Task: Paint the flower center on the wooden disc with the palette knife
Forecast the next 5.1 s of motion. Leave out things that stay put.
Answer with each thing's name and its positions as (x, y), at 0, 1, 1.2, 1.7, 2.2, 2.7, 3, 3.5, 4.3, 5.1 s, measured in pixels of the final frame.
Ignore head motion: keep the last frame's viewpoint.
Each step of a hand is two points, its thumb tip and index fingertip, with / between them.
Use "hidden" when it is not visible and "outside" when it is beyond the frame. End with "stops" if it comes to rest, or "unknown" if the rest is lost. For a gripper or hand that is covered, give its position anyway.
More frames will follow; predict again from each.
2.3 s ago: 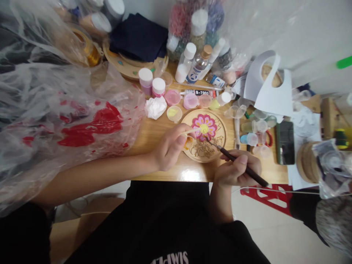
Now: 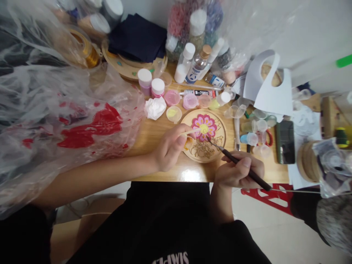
palette knife with dark handle: (238, 163) (242, 158) stops
right hand: (246, 159)/(234, 160) (256, 151)/(236, 155) (256, 151)/(236, 155) (258, 151)/(236, 156) (259, 150)/(237, 155) (257, 149)/(236, 155) stops

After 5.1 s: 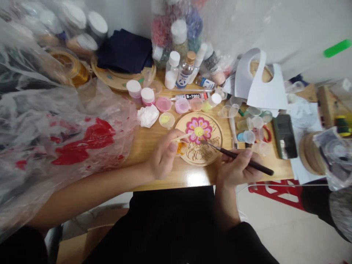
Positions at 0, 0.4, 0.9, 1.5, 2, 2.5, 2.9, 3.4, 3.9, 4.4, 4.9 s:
palette knife with dark handle: (238, 157) (238, 157) (237, 157) (237, 157) (237, 156) (236, 156) (236, 157) (237, 158) (244, 158) (276, 132) (256, 128)
small cup of orange paint: (181, 148) (181, 148) (181, 148) (181, 149) (181, 148) (181, 148) (181, 148) (181, 148) (181, 149) (225, 198) hidden
translucent plastic stirring stick: (183, 136) (183, 137) (183, 136) (183, 136) (183, 136) (183, 136) (183, 136) (183, 137) (181, 137) (233, 187) (253, 184)
left hand: (173, 145)/(190, 146) (173, 145)/(189, 147) (173, 145)/(189, 145) (173, 144)/(190, 146) (173, 144)/(188, 147) (173, 144)/(189, 147) (174, 144)/(190, 146) (175, 145)/(189, 146) (173, 142)/(186, 148) (234, 192)/(227, 191) (252, 181)/(237, 193)
right hand: (250, 149)/(232, 155) (251, 151)/(232, 155) (248, 149)/(231, 155) (248, 149)/(229, 156) (248, 149)/(230, 154) (248, 149)/(230, 155) (248, 148)/(229, 156) (250, 151)/(231, 158) (259, 151)/(235, 152) (285, 119)/(268, 131) (253, 120)/(246, 130)

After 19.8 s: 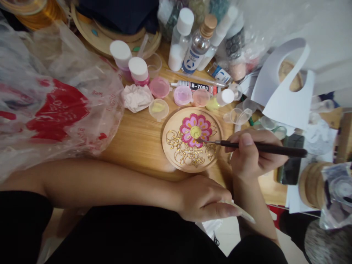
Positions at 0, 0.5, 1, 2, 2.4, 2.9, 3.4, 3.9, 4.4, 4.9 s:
palette knife with dark handle: (250, 146) (251, 148) (249, 146) (269, 139) (284, 138) (294, 146) (294, 166) (258, 166) (257, 166) (272, 164)
small cup of orange paint: hidden hidden hidden hidden hidden (179, 219) (184, 164) (195, 154) (202, 158) (204, 156)
translucent plastic stirring stick: (244, 213) (243, 213) (244, 213) (241, 217) (236, 221) (228, 201) (217, 174) (203, 139) (209, 137) (210, 136)
left hand: (243, 216)/(215, 212) (241, 216)/(215, 212) (242, 216)/(215, 211) (242, 218)/(214, 213) (247, 233)/(218, 214) (185, 221)/(186, 205) (178, 172)/(192, 143) (206, 157)/(210, 139) (207, 152)/(215, 142) (209, 151)/(215, 141)
right hand: (242, 136)/(235, 144) (242, 137)/(235, 145) (242, 135)/(233, 145) (288, 124)/(269, 139) (312, 120)/(280, 133) (326, 131)/(284, 139) (349, 173)/(277, 153) (249, 162)/(240, 164) (249, 161)/(239, 163) (269, 157)/(250, 157)

